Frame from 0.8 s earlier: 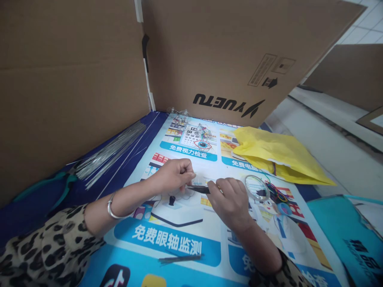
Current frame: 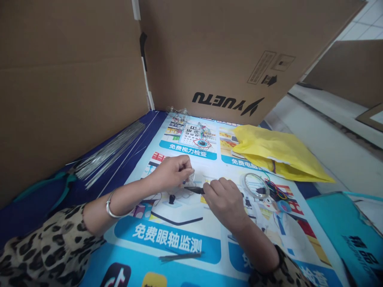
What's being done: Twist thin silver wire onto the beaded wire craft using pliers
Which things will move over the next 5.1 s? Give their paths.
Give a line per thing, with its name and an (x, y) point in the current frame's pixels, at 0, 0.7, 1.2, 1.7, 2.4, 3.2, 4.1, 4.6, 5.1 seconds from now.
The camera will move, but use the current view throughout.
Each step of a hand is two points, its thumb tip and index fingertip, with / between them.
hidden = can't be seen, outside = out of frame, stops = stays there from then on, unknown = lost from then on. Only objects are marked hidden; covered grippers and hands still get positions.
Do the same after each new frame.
left hand: (193, 171)/(188, 175) (193, 173)/(188, 177) (192, 173)/(188, 177) (191, 175)/(186, 178) (192, 175)/(186, 179) (190, 177)/(187, 182) (196, 178)/(190, 181) stops
right hand: (206, 188)/(206, 188) (208, 186)/(207, 185) (207, 187)/(208, 191) (206, 187)/(208, 192) (206, 188)/(207, 193) (196, 195)/(200, 195) (198, 192)/(203, 195) (199, 191)/(202, 194) (195, 194)/(200, 198)

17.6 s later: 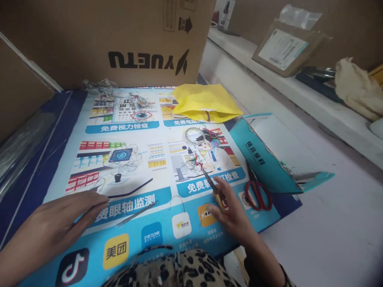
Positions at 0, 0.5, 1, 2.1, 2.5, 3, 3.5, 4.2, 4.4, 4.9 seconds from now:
yellow-handled needle-nose pliers: (215, 188) (212, 177) (219, 147) (228, 153) (229, 152) (230, 149) (204, 142) (153, 136) (133, 136) (140, 129)
short thin silver wire: hidden hidden hidden (218, 153) (216, 150) (221, 144) (168, 136) (127, 140) (117, 134) (127, 136)
left hand: (99, 211)/(105, 202) (167, 185)/(164, 186) (200, 153)/(203, 152) (212, 158)/(212, 160) (213, 157)/(210, 155) (216, 152)/(216, 149) (161, 138)/(165, 145) (119, 142)/(125, 145) (113, 136)/(118, 138) (120, 137)/(127, 138)
right hand: (209, 204)/(215, 179) (212, 189)/(214, 175) (219, 156)/(221, 155) (224, 157)/(225, 157) (224, 156)/(225, 156) (226, 154)/(226, 155) (199, 149)/(201, 147) (147, 146)/(149, 143) (124, 145)/(131, 148) (131, 136)/(135, 140)

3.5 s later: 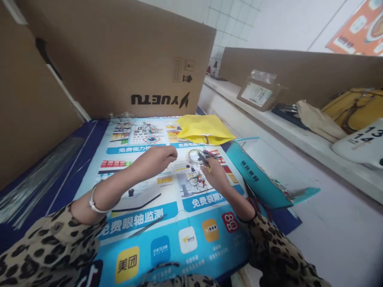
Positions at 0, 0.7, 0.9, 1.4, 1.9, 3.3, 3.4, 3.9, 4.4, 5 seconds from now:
yellow-handled needle-nose pliers: (205, 161) (166, 156) (151, 156) (155, 150) (153, 154) (157, 154) (156, 155) (157, 155) (150, 156) (142, 165)
short thin silver wire: (178, 155) (148, 158) (141, 154) (145, 156) (142, 158) (145, 159) (146, 159) (146, 158) (135, 150) (133, 152)
left hand: (173, 157)/(175, 163) (142, 159)/(146, 162) (137, 155)/(141, 157) (139, 157)/(145, 157) (139, 154)/(139, 159) (141, 159)/(143, 157) (141, 159)/(143, 156) (144, 158)/(145, 158) (132, 149)/(136, 153) (130, 149)/(134, 152)
right hand: (201, 167)/(202, 166) (161, 163)/(161, 161) (144, 162)/(148, 165) (148, 156)/(150, 159) (145, 159)/(147, 162) (149, 159)/(150, 157) (149, 159)/(150, 157) (149, 160)/(150, 162) (146, 160)/(144, 164) (139, 168)/(139, 177)

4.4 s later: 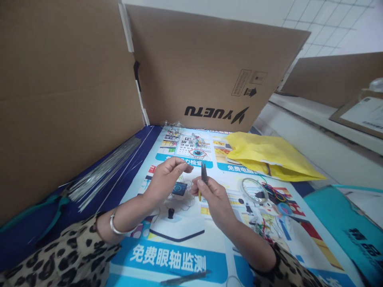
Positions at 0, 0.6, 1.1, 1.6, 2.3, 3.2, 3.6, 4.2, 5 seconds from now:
yellow-handled needle-nose pliers: (204, 176) (193, 186) (194, 188) (197, 186) (195, 187) (195, 187) (193, 191) (189, 193) (194, 188)
left hand: (187, 164)/(189, 169) (186, 163)/(188, 168) (186, 164)/(187, 170) (183, 158)/(183, 163) (187, 164)/(188, 169) (187, 165)/(188, 169) (187, 166)/(186, 171) (187, 161)/(187, 165) (187, 166)/(187, 168)
right hand: (200, 181)/(194, 184) (191, 189)/(186, 200) (190, 190)/(188, 202) (191, 190)/(195, 203) (189, 190)/(190, 202) (190, 190)/(190, 201) (186, 196)/(190, 207) (185, 197)/(186, 208) (188, 192)/(189, 204)

